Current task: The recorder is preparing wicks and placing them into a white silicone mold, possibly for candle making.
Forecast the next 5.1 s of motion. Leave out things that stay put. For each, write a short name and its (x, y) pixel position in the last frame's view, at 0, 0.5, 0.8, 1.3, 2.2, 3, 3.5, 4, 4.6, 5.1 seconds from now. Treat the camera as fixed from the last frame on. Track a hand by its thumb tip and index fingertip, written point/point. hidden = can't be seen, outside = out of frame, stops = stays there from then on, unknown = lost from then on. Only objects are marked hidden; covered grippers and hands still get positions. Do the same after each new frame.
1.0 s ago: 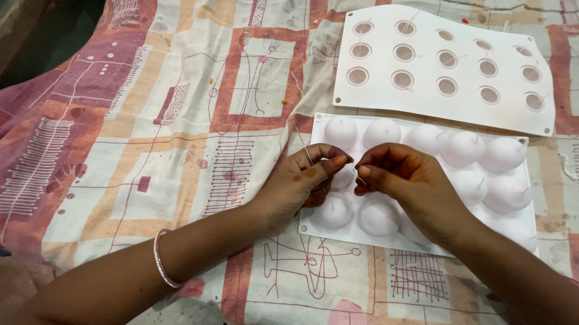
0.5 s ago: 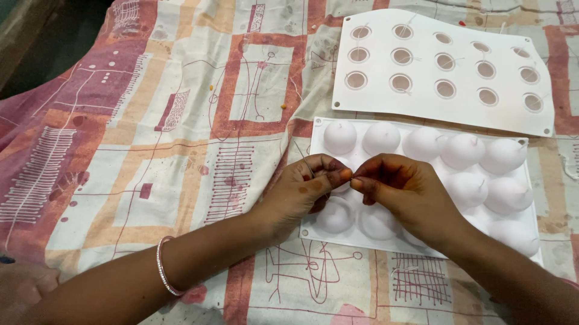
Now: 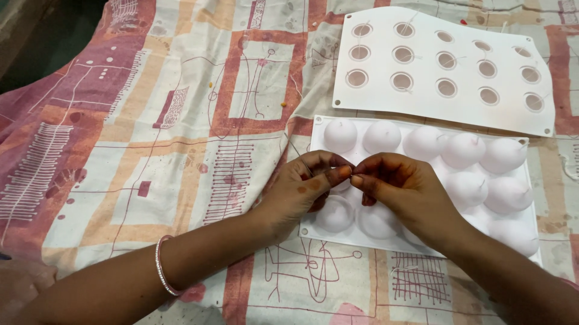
thin metal needle: (301, 157) (305, 150) (330, 192) (335, 210) (336, 211) (336, 212) (335, 212) (301, 215) (304, 216) (298, 216)
short white cotton wick: (352, 174) (352, 174) (354, 187) (336, 215) (336, 218) (335, 217) (335, 216) (366, 200) (358, 207) (348, 189)
left hand: (344, 170)/(348, 170) (331, 165)/(342, 174) (345, 188)/(364, 178) (349, 220)/(380, 178) (345, 221)/(372, 180) (349, 224)/(370, 182) (348, 222)/(373, 184) (348, 189)/(350, 173) (344, 182)/(336, 179) (345, 183)/(335, 182)
right hand: (363, 182)/(355, 175) (367, 180)/(358, 172) (370, 199)/(366, 179) (346, 223)/(348, 208) (347, 228)/(346, 209) (345, 226)/(344, 207) (345, 226)/(344, 207) (368, 186)/(357, 178) (358, 192)/(348, 188) (360, 192)/(347, 186)

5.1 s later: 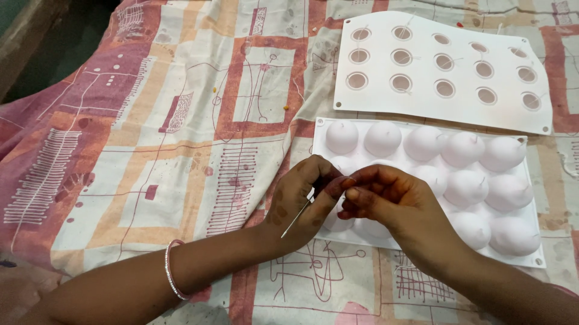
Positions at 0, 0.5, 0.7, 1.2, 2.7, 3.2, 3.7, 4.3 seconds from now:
thin metal needle: (298, 217) (310, 206) (331, 180) (355, 186) (360, 194) (359, 196) (357, 199) (365, 203)
short white cotton wick: (346, 190) (359, 174) (356, 175) (368, 182) (354, 201) (354, 200) (356, 201) (358, 224)
left hand: (343, 184)/(334, 183) (333, 186)/(334, 161) (336, 185)/(352, 165) (376, 185)/(395, 160) (383, 200)/(404, 168) (385, 203)/(401, 169) (382, 203)/(402, 168) (375, 206)/(381, 198)
right hand: (358, 194)/(346, 187) (369, 184)/(365, 171) (367, 188)/(366, 169) (375, 189)/(384, 173) (359, 214)/(372, 195) (359, 214)/(371, 196) (359, 211)/(370, 194) (381, 204)/(370, 183)

